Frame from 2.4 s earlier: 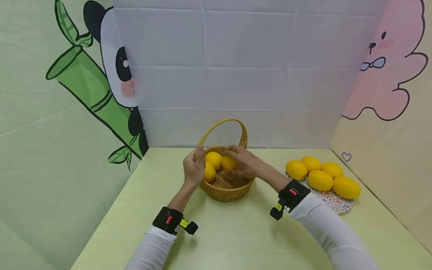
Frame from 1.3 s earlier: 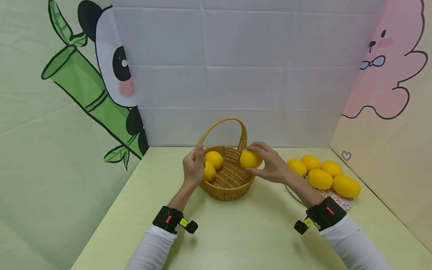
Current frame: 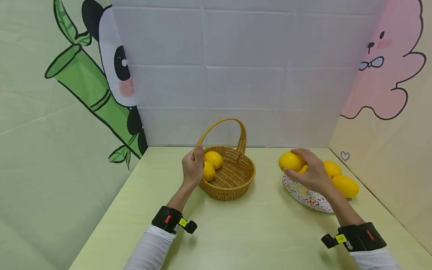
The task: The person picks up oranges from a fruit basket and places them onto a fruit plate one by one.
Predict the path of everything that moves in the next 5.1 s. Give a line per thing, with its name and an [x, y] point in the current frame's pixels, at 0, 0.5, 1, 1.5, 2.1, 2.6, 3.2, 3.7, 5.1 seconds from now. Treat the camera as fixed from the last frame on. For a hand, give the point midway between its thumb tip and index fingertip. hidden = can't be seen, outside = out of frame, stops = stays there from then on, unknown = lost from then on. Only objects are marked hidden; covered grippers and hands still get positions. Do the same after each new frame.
yellow-orange citrus fruit: [291, 162] [297, 169] [297, 176] [296, 180] [296, 181] [298, 183] [298, 193] stops
right hand: [281, 162] [288, 168] [288, 173] [287, 176] [286, 177] [285, 178] [286, 172] [277, 167] [223, 169]

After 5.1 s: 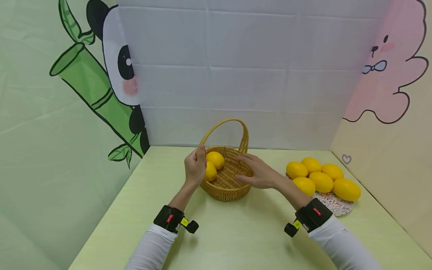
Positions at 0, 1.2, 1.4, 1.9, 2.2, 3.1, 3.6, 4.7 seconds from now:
yellow-orange citrus fruit: [210, 171] [210, 171] [210, 171] [209, 172] [209, 172] [213, 171] [221, 169] [241, 165]
right hand: [229, 167] [203, 168] [200, 169] [197, 175] [198, 176] [201, 172] [210, 169] [227, 165]

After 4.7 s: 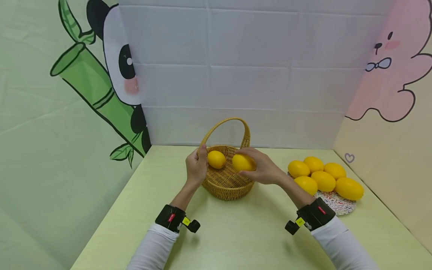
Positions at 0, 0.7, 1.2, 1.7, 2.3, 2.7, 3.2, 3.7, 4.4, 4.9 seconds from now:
yellow-orange citrus fruit: [243, 163] [259, 162] [273, 163] [293, 164] [321, 177] [328, 183] [333, 189] [335, 192] [335, 195] [335, 198]
right hand: [231, 162] [248, 161] [261, 162] [280, 164] [308, 176] [315, 183] [320, 190] [321, 194] [319, 195] [316, 191]

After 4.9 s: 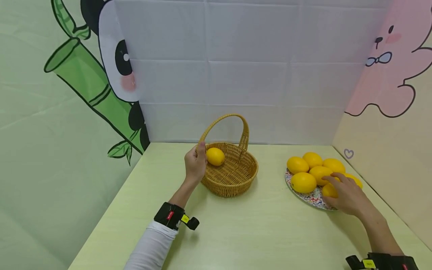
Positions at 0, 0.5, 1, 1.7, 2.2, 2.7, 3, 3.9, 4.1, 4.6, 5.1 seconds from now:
right hand: [315, 188] [304, 174] [275, 161] [244, 156] [227, 153] [215, 152] [210, 151] [199, 154] [198, 155] [199, 156] [202, 158]

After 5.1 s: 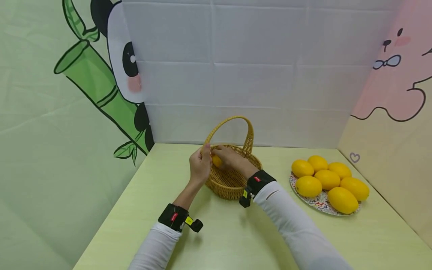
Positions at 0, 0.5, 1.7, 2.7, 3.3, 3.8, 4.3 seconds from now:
yellow-orange citrus fruit: [217, 160] [221, 162] [252, 159] [290, 167] [313, 182] [321, 188] [322, 194]
right hand: [208, 160] [212, 162] [242, 160] [279, 168] [305, 182] [310, 189] [311, 195]

